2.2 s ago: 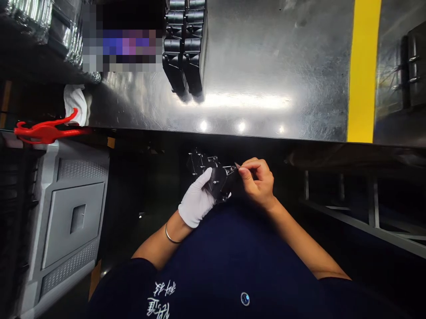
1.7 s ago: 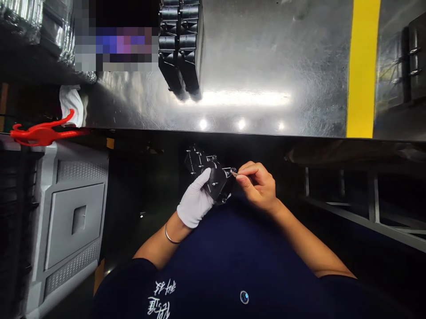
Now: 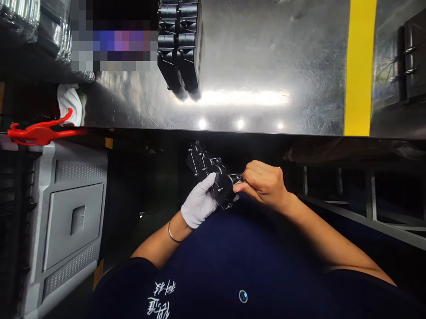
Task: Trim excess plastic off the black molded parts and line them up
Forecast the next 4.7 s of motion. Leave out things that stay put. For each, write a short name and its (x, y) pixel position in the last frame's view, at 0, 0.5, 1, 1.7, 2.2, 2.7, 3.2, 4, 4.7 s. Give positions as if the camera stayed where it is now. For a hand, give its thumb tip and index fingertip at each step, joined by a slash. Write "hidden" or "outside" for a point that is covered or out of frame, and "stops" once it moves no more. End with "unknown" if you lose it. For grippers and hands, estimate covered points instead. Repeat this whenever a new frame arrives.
black molded plastic part: (212, 175) (211, 175) (227, 160) (215, 169) (215, 181) (211, 178) (217, 181) (206, 171) (212, 171)
slim metal trimming tool: (242, 179) (250, 183) (286, 160) (270, 166) (251, 196) (250, 177) (267, 162) (245, 158) (240, 170)
left hand: (213, 174)/(224, 175) (207, 169)/(221, 172) (208, 177)/(212, 175) (220, 175)/(218, 173) (222, 200)/(231, 182) (219, 184)/(223, 182) (214, 180)/(219, 174) (206, 173)/(207, 168) (209, 173)/(213, 159)
right hand: (231, 188)/(247, 187) (242, 190)/(249, 190) (255, 167)/(257, 149) (254, 156)/(256, 163) (243, 226)/(255, 204) (236, 190)/(250, 183) (243, 175)/(249, 177) (247, 160)/(234, 163) (242, 172)/(233, 173)

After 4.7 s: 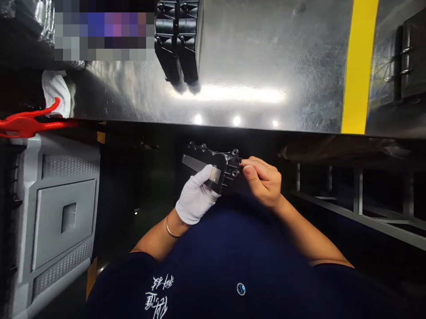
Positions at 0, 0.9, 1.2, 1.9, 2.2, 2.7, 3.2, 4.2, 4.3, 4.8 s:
black molded plastic part: (212, 167) (208, 165) (208, 164) (208, 166) (200, 164) (188, 163) (186, 164) (190, 164) (193, 165) (206, 170)
slim metal trimming tool: (242, 166) (241, 163) (240, 162) (239, 159) (249, 173) (237, 178) (236, 169) (264, 179) (270, 180) (243, 177)
left hand: (209, 169)/(213, 155) (217, 171)/(215, 173) (217, 178)/(212, 180) (216, 178)/(215, 179) (213, 176)/(209, 157) (213, 179)/(206, 169) (214, 182)/(206, 173) (213, 172)/(210, 161) (215, 174)/(214, 167) (219, 177)/(222, 170)
right hand: (244, 168)/(234, 170) (241, 163)/(231, 161) unknown

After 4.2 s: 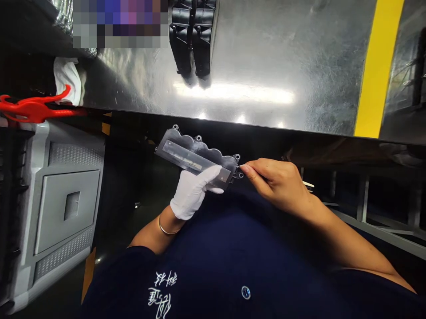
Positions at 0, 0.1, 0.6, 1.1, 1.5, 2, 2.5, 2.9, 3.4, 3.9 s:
black molded plastic part: (198, 158) (200, 159) (213, 165) (212, 164) (208, 150) (207, 152) (208, 155) (210, 159) (215, 162) (217, 167)
slim metal trimming tool: (273, 176) (279, 178) (252, 173) (249, 173) (234, 173) (268, 173) (289, 173) (250, 173) (252, 172) (289, 172)
left hand: (221, 166)/(217, 156) (222, 169)/(221, 163) (226, 172)/(229, 167) (227, 171)/(229, 167) (235, 166)/(233, 173) (233, 166)/(233, 170) (227, 164)/(229, 167) (226, 168)/(228, 169) (227, 169)/(230, 163) (225, 171)/(231, 171)
right hand: (244, 170)/(244, 176) (244, 178)/(246, 184) (252, 170)/(254, 181) (251, 170)/(253, 179) (233, 173)/(240, 179) (239, 176)/(225, 171) (247, 181)/(239, 180) (247, 176)/(241, 176) (253, 172)/(251, 176) (254, 184)/(255, 189)

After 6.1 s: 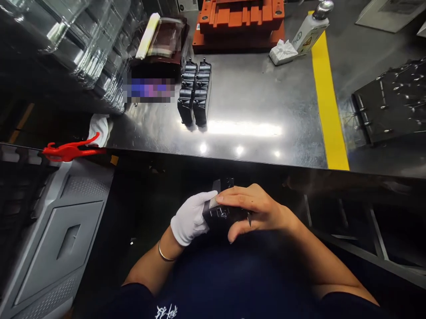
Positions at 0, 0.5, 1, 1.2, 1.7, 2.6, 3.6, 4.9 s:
black molded plastic part: (222, 206) (225, 185) (230, 217) (233, 224) (225, 210) (224, 209) (226, 215) (222, 203)
slim metal trimming tool: (250, 217) (257, 185) (259, 205) (254, 188) (235, 194) (251, 201) (244, 211) (260, 196)
right hand: (230, 235)/(220, 202) (236, 179)/(232, 179) (244, 202)/(237, 203) (241, 188)/(238, 189) (240, 196)/(236, 199) (254, 204)/(248, 205) (238, 230)/(253, 219) (244, 192)/(243, 198)

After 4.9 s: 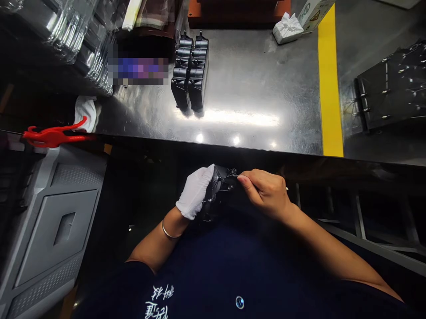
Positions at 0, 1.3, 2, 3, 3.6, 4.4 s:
black molded plastic part: (218, 188) (224, 185) (216, 69) (213, 66) stops
slim metal trimming tool: (256, 181) (243, 198) (228, 62) (267, 175) (280, 149) (276, 159)
black molded plastic part: hidden hidden hidden (246, 153) (228, 170) (228, 166)
left hand: (215, 165)/(216, 181) (213, 164)/(212, 175) (198, 162)/(203, 159) (251, 157)/(238, 141) (224, 172)/(218, 157) (219, 170)/(214, 155)
right hand: (240, 177)/(239, 183) (232, 205)/(249, 204) (216, 68)/(224, 61) (259, 172)/(261, 166) (251, 138)/(254, 144) (252, 154)/(255, 158)

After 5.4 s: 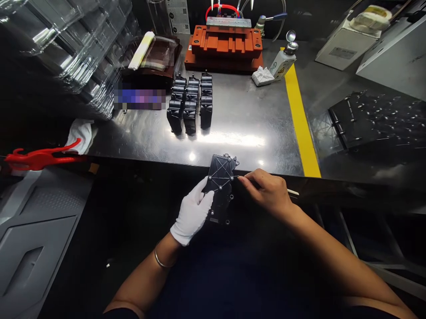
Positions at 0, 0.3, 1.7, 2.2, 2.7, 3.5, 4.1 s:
slim metal trimming tool: (266, 184) (266, 186) (248, 200) (214, 210) (251, 201) (225, 194) (235, 194)
black molded plastic part: (221, 187) (221, 187) (186, 195) (187, 198) (188, 201) (160, 197) (127, 194)
left hand: (216, 191)/(208, 176) (217, 191)/(209, 176) (201, 201)/(198, 188) unknown
right hand: (242, 177)/(246, 180) (242, 179)/(246, 182) (245, 188)/(237, 185) (215, 218)/(208, 213) (228, 199)/(226, 182) (228, 197)/(221, 199) (235, 193)/(233, 198)

